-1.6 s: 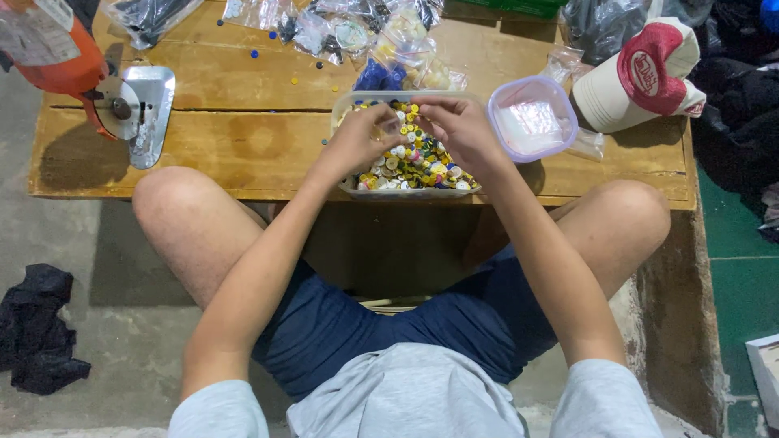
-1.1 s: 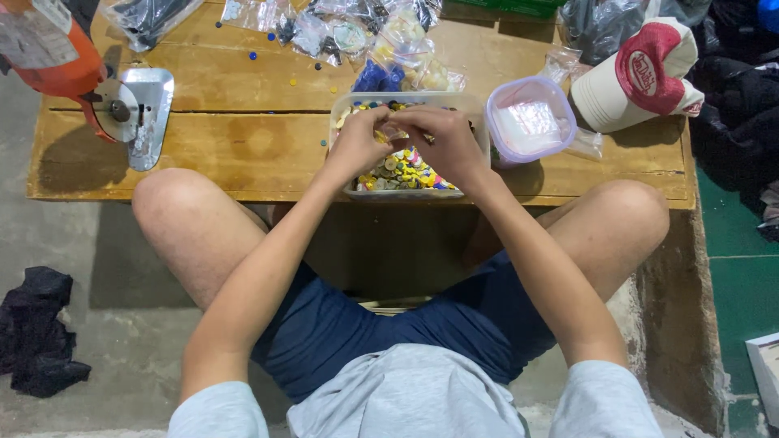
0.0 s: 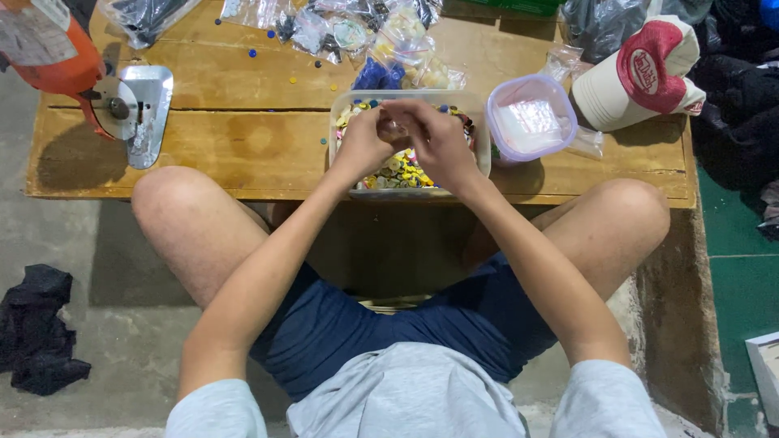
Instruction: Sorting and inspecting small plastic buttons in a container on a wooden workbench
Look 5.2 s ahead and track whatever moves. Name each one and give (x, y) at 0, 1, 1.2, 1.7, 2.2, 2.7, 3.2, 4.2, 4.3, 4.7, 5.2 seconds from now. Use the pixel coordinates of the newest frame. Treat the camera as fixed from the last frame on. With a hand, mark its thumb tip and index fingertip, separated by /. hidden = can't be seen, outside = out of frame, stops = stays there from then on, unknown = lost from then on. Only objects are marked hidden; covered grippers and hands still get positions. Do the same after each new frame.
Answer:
small clear plastic bag of yellow buttons: (389, 129) (371, 106) (384, 125) (393, 159) (392, 149) (390, 147) (381, 123) (374, 113) (382, 117) (387, 127) (367, 104)
yellow button: hidden hidden hidden hidden hidden hidden (401, 116) (420, 108) (423, 104) (405, 115) hidden
left hand: (418, 145)/(404, 130) (398, 99)/(374, 88) (407, 142)/(400, 114) (391, 176)/(399, 157) (389, 168)/(391, 148) (388, 164)/(398, 138) (400, 139)/(401, 124) (392, 109)/(388, 94) (400, 124)/(400, 103) (407, 142)/(400, 118) (392, 99)/(384, 96)
right hand: (406, 117)/(386, 101) (434, 153)/(420, 149) (428, 168)/(426, 166) (423, 171)/(419, 170) (418, 170)/(409, 163) (411, 167)/(404, 161) (405, 128)/(403, 117) (426, 118)/(411, 95) (429, 117)/(415, 89) (417, 122)/(401, 101) (417, 122)/(406, 122)

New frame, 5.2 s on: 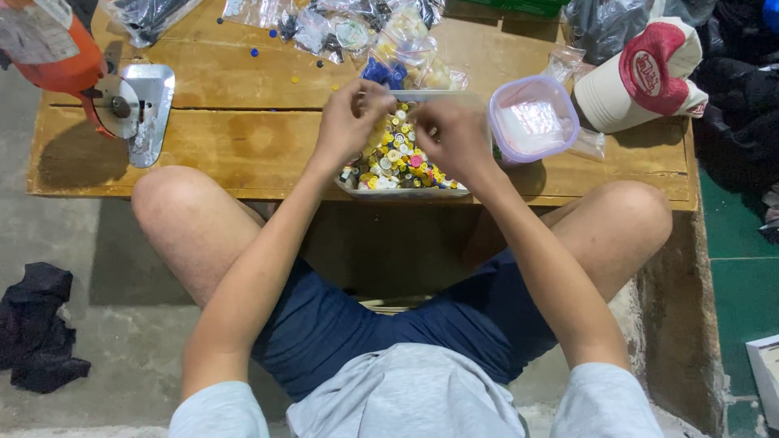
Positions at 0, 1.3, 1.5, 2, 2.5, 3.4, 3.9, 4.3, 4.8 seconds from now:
small clear plastic bag of yellow buttons: (369, 105) (387, 142) (390, 143) (388, 141) (383, 131) (381, 132) (390, 136) (384, 127) (376, 117)
left hand: (394, 99)/(387, 97) (383, 150)/(390, 135) (387, 154)/(396, 139) (388, 149)/(392, 137) (395, 139)/(399, 131) (376, 134)/(381, 129) (392, 141)/(392, 135) (388, 132)/(395, 129) (398, 118)/(399, 109)
right hand: (419, 123)/(408, 123) (406, 150)/(401, 140) (407, 149)/(402, 141) (409, 147)/(404, 138) (407, 137)/(406, 133) (409, 136)/(403, 132) (406, 141)/(403, 137) (400, 133)/(397, 125) (403, 114)/(398, 111)

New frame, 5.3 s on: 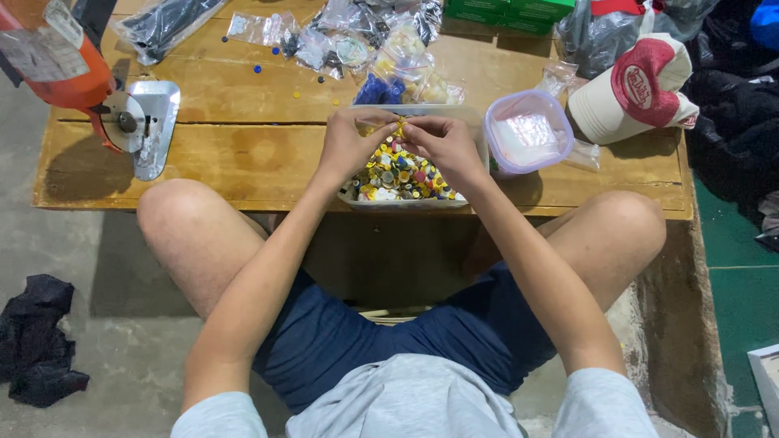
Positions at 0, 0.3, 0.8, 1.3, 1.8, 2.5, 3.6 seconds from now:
small clear plastic bag of yellow buttons: (371, 128) (376, 130) (372, 130) (376, 133) (389, 147) (388, 142) (374, 134)
left hand: (396, 126)/(399, 117) (401, 132)/(401, 120) (399, 127)/(403, 112) (400, 132)/(390, 127) (407, 158)/(402, 128) (403, 144)/(411, 127) (386, 132)/(389, 123)
right hand: (400, 127)/(400, 121) (405, 130)/(398, 123) (409, 133)/(401, 121) (419, 126)/(411, 110) (400, 140)/(388, 127) (399, 136)/(396, 130) (410, 156)/(404, 151)

